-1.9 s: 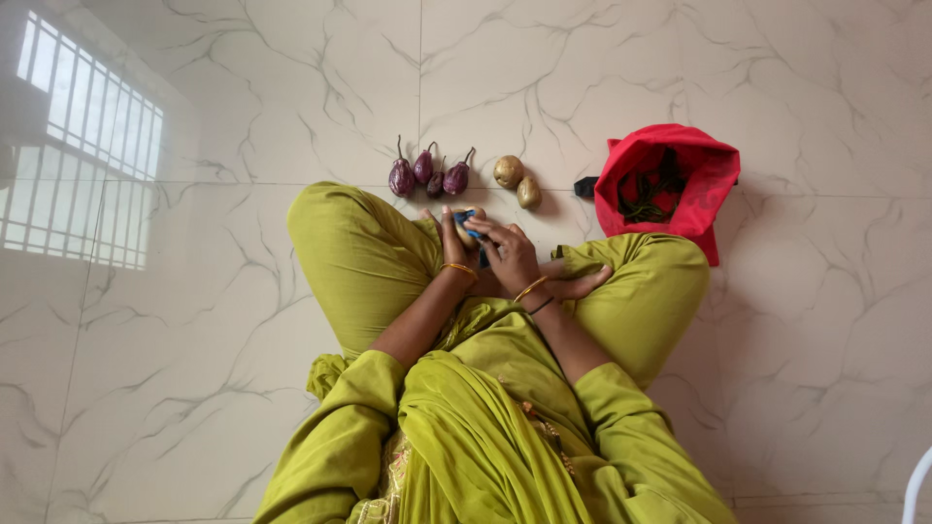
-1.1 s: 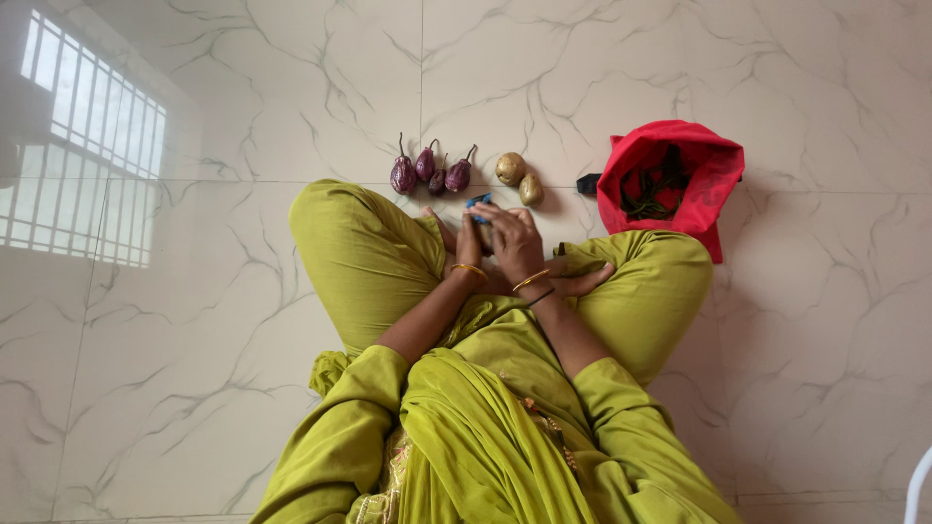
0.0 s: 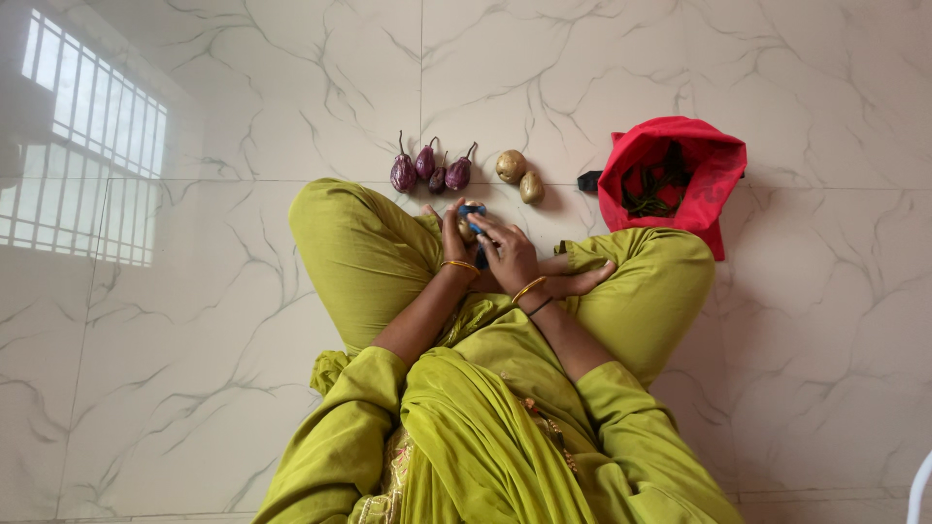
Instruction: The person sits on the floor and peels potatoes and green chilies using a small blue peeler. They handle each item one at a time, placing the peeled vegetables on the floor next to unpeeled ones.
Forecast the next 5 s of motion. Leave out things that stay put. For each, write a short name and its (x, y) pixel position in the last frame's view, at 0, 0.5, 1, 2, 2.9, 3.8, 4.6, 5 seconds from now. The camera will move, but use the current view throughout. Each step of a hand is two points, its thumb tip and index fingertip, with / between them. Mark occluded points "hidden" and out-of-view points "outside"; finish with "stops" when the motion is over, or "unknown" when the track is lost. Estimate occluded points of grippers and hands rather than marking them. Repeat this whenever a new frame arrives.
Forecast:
large oval potato: (466, 229) (491, 223) (478, 234) (535, 190) (543, 169) stops
small blue peeler: (473, 218) (513, 217) (480, 220) (538, 239) (662, 176) hidden hidden hidden
red fabric bag: (671, 179) (671, 179) (671, 179) (671, 179) (668, 173) (722, 218) (736, 212) (737, 227)
left hand: (449, 210)/(462, 200) (459, 206)/(477, 202) (466, 209)/(488, 202) (490, 212)/(476, 185) (501, 223)/(493, 200) (517, 237)/(521, 228) (521, 247)/(523, 239) (525, 253)/(526, 245)
right hand: (480, 237)/(469, 213) (517, 218)/(509, 204) (493, 230)/(481, 212) (526, 190)/(533, 181) (656, 170)/(658, 160) (702, 281)/(697, 264) (713, 269)/(722, 259) (704, 286)/(713, 275)

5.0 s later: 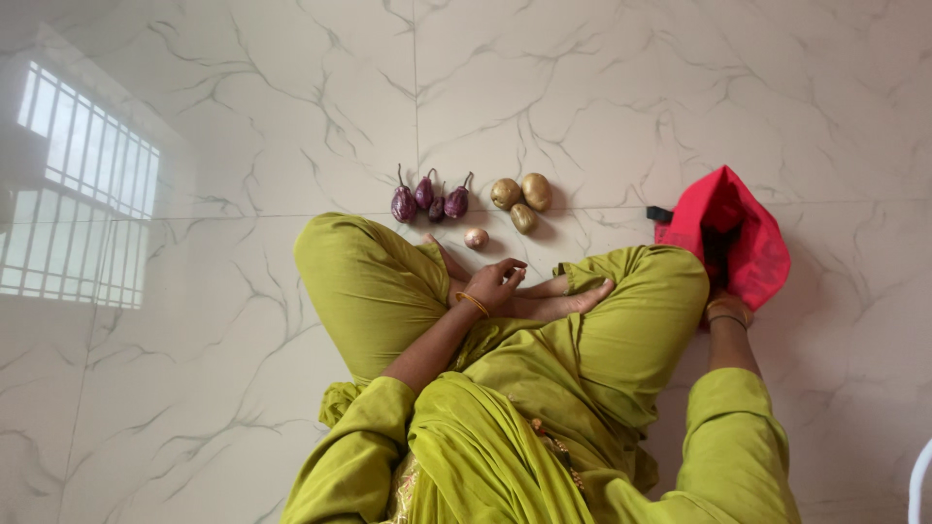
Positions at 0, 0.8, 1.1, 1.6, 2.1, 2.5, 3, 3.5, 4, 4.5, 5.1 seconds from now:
small pale potato: hidden hidden (711, 230) (502, 268) (499, 263) (505, 267) (512, 271) (519, 276) hidden hidden hidden
small blue peeler: hidden hidden (700, 262) (536, 240) (501, 253) (490, 254) (491, 252) (525, 257) (518, 245) stops
red fabric bag: (727, 237) (736, 242) (734, 261) stops
left hand: (524, 274)/(524, 266) (522, 274)/(525, 263) (508, 249)/(509, 237) (489, 238)/(514, 245) (481, 235)/(509, 260) (469, 231)/(497, 236) (467, 231)/(492, 244) (514, 251)/(526, 270) (508, 242)/(514, 253) (524, 256)/(522, 275) (504, 244)/(514, 253)
right hand: (701, 296)/(709, 285) (706, 285)/(733, 288) (702, 228)/(732, 232) (548, 239)/(541, 224) (509, 258)/(494, 240) (497, 269)/(491, 247) (495, 272)/(486, 253) (526, 249)/(522, 236) (523, 249)/(519, 235) (532, 256)/(519, 240) (526, 259)/(519, 244)

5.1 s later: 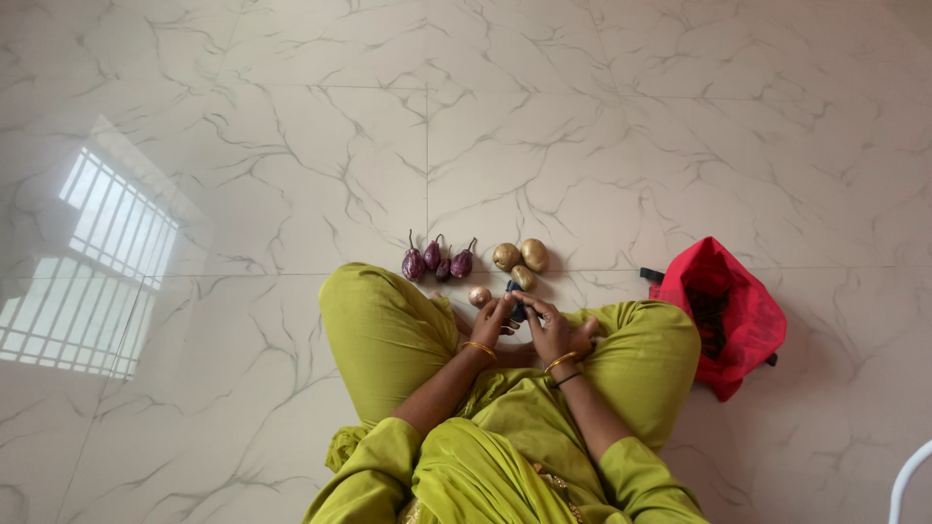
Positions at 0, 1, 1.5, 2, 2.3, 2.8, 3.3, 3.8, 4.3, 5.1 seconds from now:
small blue peeler: (515, 300) (499, 304) (502, 295) (498, 287) (482, 298) (494, 288) (498, 296) (504, 294) (505, 296) (491, 299)
left hand: (504, 296)/(513, 306) (482, 289)/(481, 285) (495, 292)/(499, 296) (479, 282)/(500, 298) (463, 281)/(486, 282) (472, 285)/(490, 290) (474, 287)/(498, 297) (470, 288)/(495, 296) (472, 293)/(496, 299) (471, 285)/(490, 290)
right hand: (525, 307)/(519, 293) (508, 320)/(496, 302) (509, 297)/(497, 282) (508, 302)/(497, 290) (494, 317)/(482, 305) (507, 310)/(495, 293) (510, 307)/(497, 291) (511, 304)/(503, 291) (508, 303)/(502, 291) (498, 316)/(489, 304)

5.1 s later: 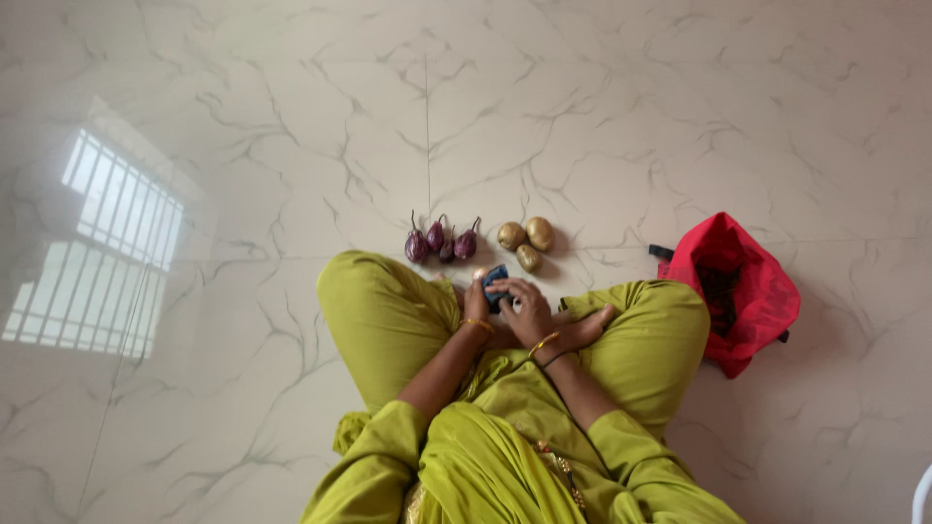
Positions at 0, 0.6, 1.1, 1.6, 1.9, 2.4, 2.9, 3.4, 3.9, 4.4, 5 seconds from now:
small pale potato: hidden hidden hidden (489, 287) (494, 292) (502, 300) (490, 301) (499, 297) (507, 292) (506, 298) (499, 294)
small blue peeler: (495, 282) (488, 285) (494, 280) (508, 283) (516, 283) (510, 277) (501, 283) (502, 289) (521, 279) (512, 282) (514, 287)
left hand: (476, 267)/(496, 272) (468, 272)/(498, 275) (468, 262)/(498, 276) (495, 270)/(497, 266) (500, 277)/(509, 279) (500, 279)/(508, 275) (474, 270)/(502, 279) (485, 272)/(509, 285) (497, 273)/(508, 274) (496, 273)/(512, 285) (488, 280)/(500, 277)
right hand: (503, 300)/(494, 288) (493, 306)/(486, 289) (501, 301)/(496, 286) (506, 297)/(508, 285) (513, 287)/(513, 275) (513, 286)/(511, 270) (511, 298)/(500, 283) (508, 302)/(503, 289) (521, 287)/(523, 275) stops

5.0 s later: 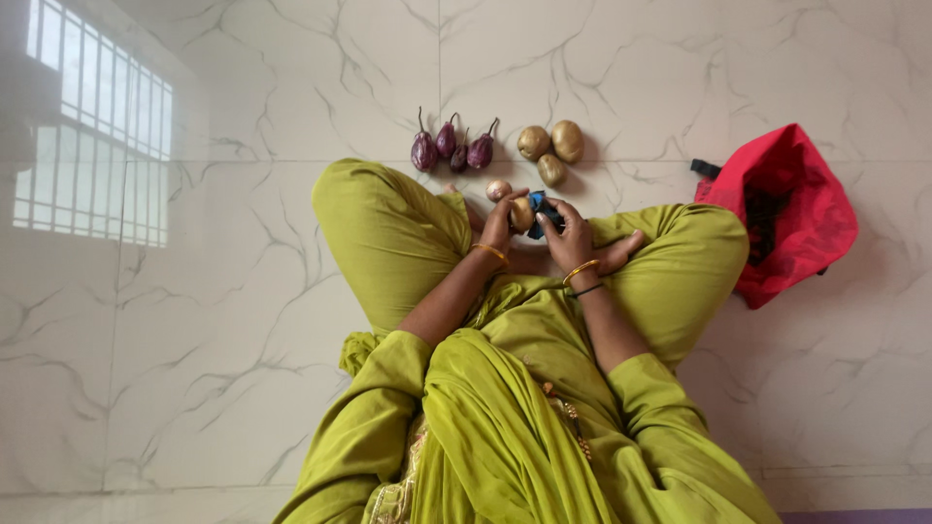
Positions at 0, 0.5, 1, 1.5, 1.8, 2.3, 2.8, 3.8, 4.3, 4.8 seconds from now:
small pale potato: (521, 213) (523, 208) (518, 206) (499, 211) (518, 221) (522, 215) (524, 170) (508, 179) stops
small blue peeler: (540, 208) (538, 194) (535, 195) (514, 214) (529, 207) (531, 231) (530, 194) hidden hidden hidden
red fabric bag: (782, 211) (782, 211) (782, 211) (782, 211) (782, 211) (782, 211) (782, 211) (762, 209) (768, 210) (782, 191)
left hand: (511, 196)/(525, 192) (509, 191)/(526, 195) (496, 185)/(518, 197) (479, 183)/(502, 189) (500, 189)/(526, 189) (512, 191)/(500, 174) (491, 189)/(478, 175) (524, 215)/(530, 209) (526, 227)/(527, 211) (523, 228)/(524, 213)
right hand: (541, 213)/(546, 198) (541, 205)/(535, 185) (540, 202)/(541, 186) (517, 224)/(509, 203) (541, 211)/(539, 197) (518, 229)/(520, 191) (531, 198)/(528, 187) (727, 251)/(744, 236) (722, 229)/(740, 219) (733, 223)/(754, 203)

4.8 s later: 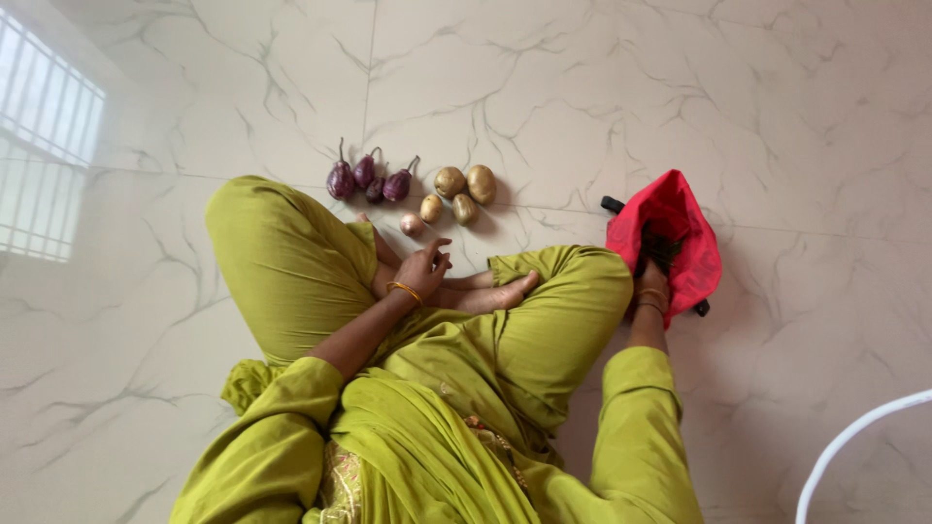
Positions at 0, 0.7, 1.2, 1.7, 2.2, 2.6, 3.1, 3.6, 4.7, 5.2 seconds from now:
small blue peeler: hidden hidden (657, 251) (558, 246) (451, 241) (454, 249) (458, 245) (457, 246) (489, 220) (479, 226)
green chili: hidden hidden hidden (424, 253) (436, 239) (444, 253) (445, 247) (447, 251) hidden hidden
left hand: (448, 260)/(450, 245) (450, 264)/(450, 244) (454, 262)/(451, 238) (413, 222)/(424, 218) (433, 237)/(432, 221) (450, 255)/(453, 232) (442, 251)/(444, 230) (448, 250)/(451, 232) (480, 201)/(491, 206) (472, 222)/(468, 229)
right hand: (629, 268)/(645, 252) (633, 252)/(650, 250) (672, 214)/(665, 212) (427, 255)/(415, 225) (450, 246)/(439, 216) (444, 237)/(457, 229) (449, 238)/(449, 227) (454, 238)/(451, 228) (490, 210)/(494, 199) (476, 212)/(473, 201)

